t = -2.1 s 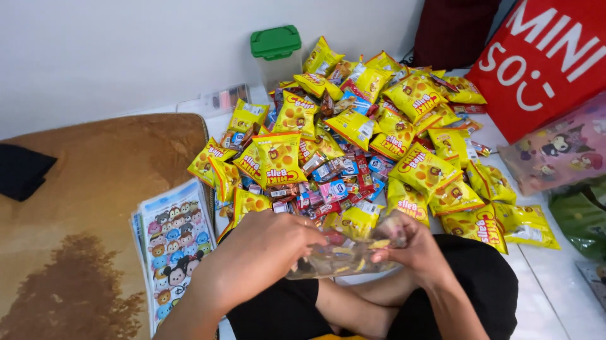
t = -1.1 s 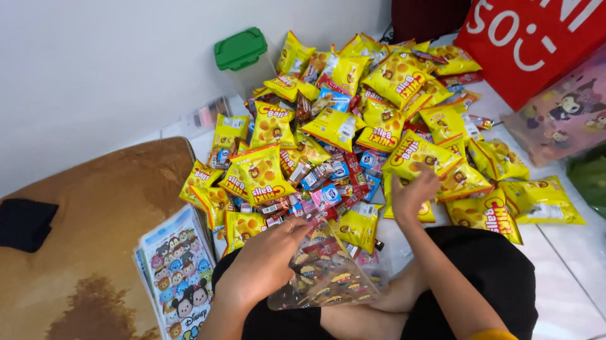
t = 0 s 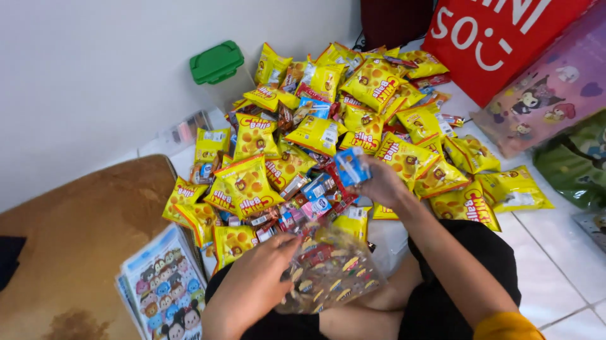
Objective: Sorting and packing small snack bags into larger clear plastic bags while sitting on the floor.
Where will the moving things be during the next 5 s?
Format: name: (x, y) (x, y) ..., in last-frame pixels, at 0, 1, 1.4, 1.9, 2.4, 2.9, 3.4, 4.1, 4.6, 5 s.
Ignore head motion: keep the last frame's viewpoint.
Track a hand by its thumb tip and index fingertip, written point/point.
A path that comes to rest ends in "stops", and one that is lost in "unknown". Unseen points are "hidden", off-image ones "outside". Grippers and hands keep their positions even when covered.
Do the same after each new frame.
clear printed plastic bag: (327, 270) (323, 276) (325, 249) (305, 234) (309, 231) (320, 231) (339, 258) (338, 254) (335, 252) (335, 259)
small blue milk carton: (351, 167) (334, 247) (333, 252) hidden hidden hidden hidden hidden hidden hidden
long orange wafer packet: hidden hidden hidden hidden hidden hidden hidden hidden (278, 237) (280, 186)
left hand: (287, 283)/(300, 238) (299, 253)/(311, 226) (298, 236)/(306, 214) (258, 225)/(278, 197) (267, 190)/(288, 182) (287, 215)/(304, 195) (298, 235)/(320, 210) (276, 222)/(283, 210) (274, 226)/(282, 229) (245, 180)/(239, 171)
right hand: (362, 158)/(353, 161) (346, 257)/(334, 230) (366, 237)/(350, 221) (364, 221)/(344, 213) (376, 172)/(357, 195) (413, 168)/(373, 200) (409, 208)/(370, 228) (383, 235)/(375, 229) (383, 239)/(373, 233) (373, 250)/(365, 249)

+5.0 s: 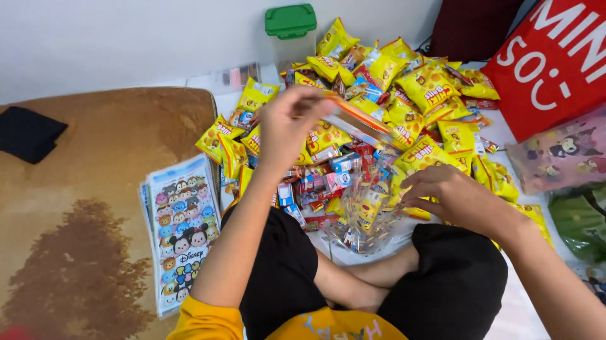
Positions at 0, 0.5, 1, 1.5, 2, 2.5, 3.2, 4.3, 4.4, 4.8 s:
clear printed plastic bag: (367, 208) (373, 208) (373, 217) (368, 214) (370, 217) (371, 222) (378, 223) (376, 222) (375, 218) (367, 216)
long orange wafer packet: (358, 121) (377, 180) hidden hidden hidden hidden hidden hidden hidden hidden
brown snack packet: hidden hidden hidden (293, 174) (293, 175) (305, 145) (419, 168) (419, 187) stops
yellow Chiki Balls snack bag: (280, 140) (280, 140) (280, 140) (294, 136) (308, 141) (324, 130) (310, 148) stops
left hand: (333, 105)/(326, 99) (391, 147)/(394, 150) (302, 157)/(301, 157) (297, 191)/(286, 164) (287, 178)/(284, 173) (289, 136)/(290, 134) (385, 163)/(392, 172) (343, 153)/(358, 146) (325, 160)/(331, 156) (310, 203)/(308, 192)
right hand: (405, 208)/(396, 208) (418, 209)/(408, 207) (421, 213)/(410, 207) (419, 214)/(409, 211) (420, 214)/(409, 209) (410, 213)/(403, 206) (409, 216)/(404, 211) (419, 213)/(410, 205) (420, 213)/(413, 207) (423, 218)/(417, 211)

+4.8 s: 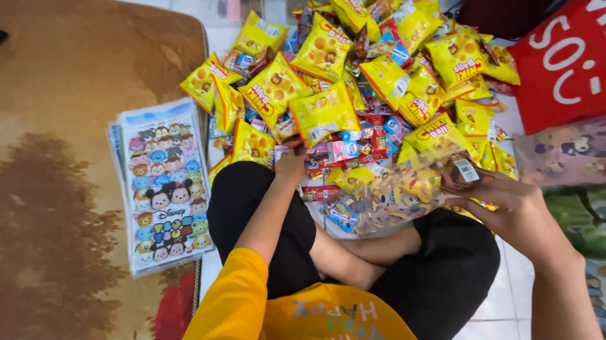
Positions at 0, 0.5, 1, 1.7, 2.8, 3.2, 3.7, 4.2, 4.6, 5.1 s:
clear printed plastic bag: (390, 196) (398, 196) (396, 200) (410, 206) (407, 209) (447, 181) (452, 184) (459, 190) (470, 197) (463, 186)
small blue milk carton: (342, 215) (346, 217) (348, 224) (371, 226) (366, 222) hidden hidden hidden hidden hidden
red and purple snack packet: (286, 154) (289, 143) (324, 92) (490, 156) (445, 185) hidden hidden hidden hidden hidden
small pink snack packet: hidden hidden hidden hidden hidden hidden (374, 209) (345, 197) (339, 174) (306, 130)
left hand: (309, 170)/(307, 158) (284, 153)/(277, 130) (294, 85)/(293, 78) (490, 135)/(492, 129) (465, 169)/(471, 161) (354, 173)/(358, 179) (372, 222)/(375, 178) (364, 213)/(375, 209) (343, 178)/(348, 176) (306, 127)/(315, 133)
right hand: (457, 206)/(451, 198) (453, 210)/(452, 200) (451, 205)/(445, 197) (451, 204)/(451, 200) (468, 200)/(461, 200) (533, 186)/(525, 182) unknown

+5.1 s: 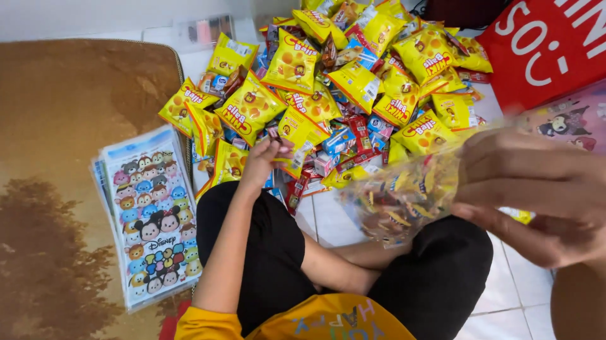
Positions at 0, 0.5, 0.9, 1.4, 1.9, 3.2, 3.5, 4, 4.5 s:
clear printed plastic bag: (407, 194) (358, 212) (363, 218) (356, 223) (361, 185) (368, 184) (367, 185) (367, 179) (362, 182)
small pink snack packet: (280, 144) (326, 158) (415, 183) (390, 210) (353, 151) (359, 150) (376, 140) hidden hidden
left hand: (279, 142)/(290, 146) (323, 146)/(338, 154) (426, 167)/(434, 180) (400, 191)/(419, 185) (354, 136)/(364, 123) (359, 130)/(356, 135) (363, 128)/(364, 122) (300, 118)/(281, 110) (293, 136)/(283, 134)
right hand: (453, 208)/(455, 203) (393, 215)/(398, 208) (408, 230)/(388, 210) (423, 237)/(374, 222) (408, 165)/(393, 136) (411, 178)/(403, 176) (409, 180)/(402, 177) (407, 183)/(408, 178) (405, 188)/(406, 181)

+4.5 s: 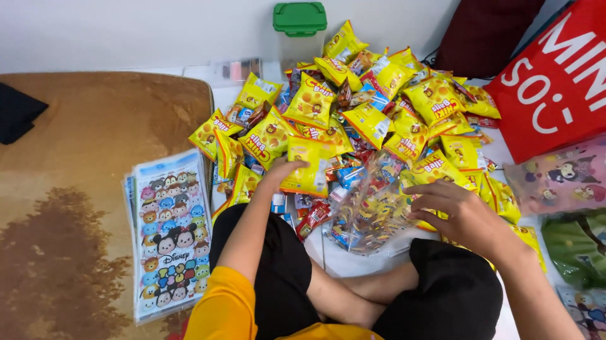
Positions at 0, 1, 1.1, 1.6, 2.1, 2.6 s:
clear printed plastic bag: (371, 210) (385, 218) (386, 221) (386, 217) (371, 200) outside
yellow Chiki Balls snack bag: (309, 166) (417, 153) (416, 160) (405, 225) (382, 211) outside
left hand: (309, 165)/(300, 162) (391, 166)/(390, 137) (388, 167)/(385, 138) (371, 184)/(365, 179) (338, 160)/(346, 153) (275, 196)/(273, 174)
right hand: (411, 217)/(413, 211) (422, 222)/(424, 219) (424, 224)/(427, 221) (432, 220)/(444, 207) (394, 211)/(398, 216) outside

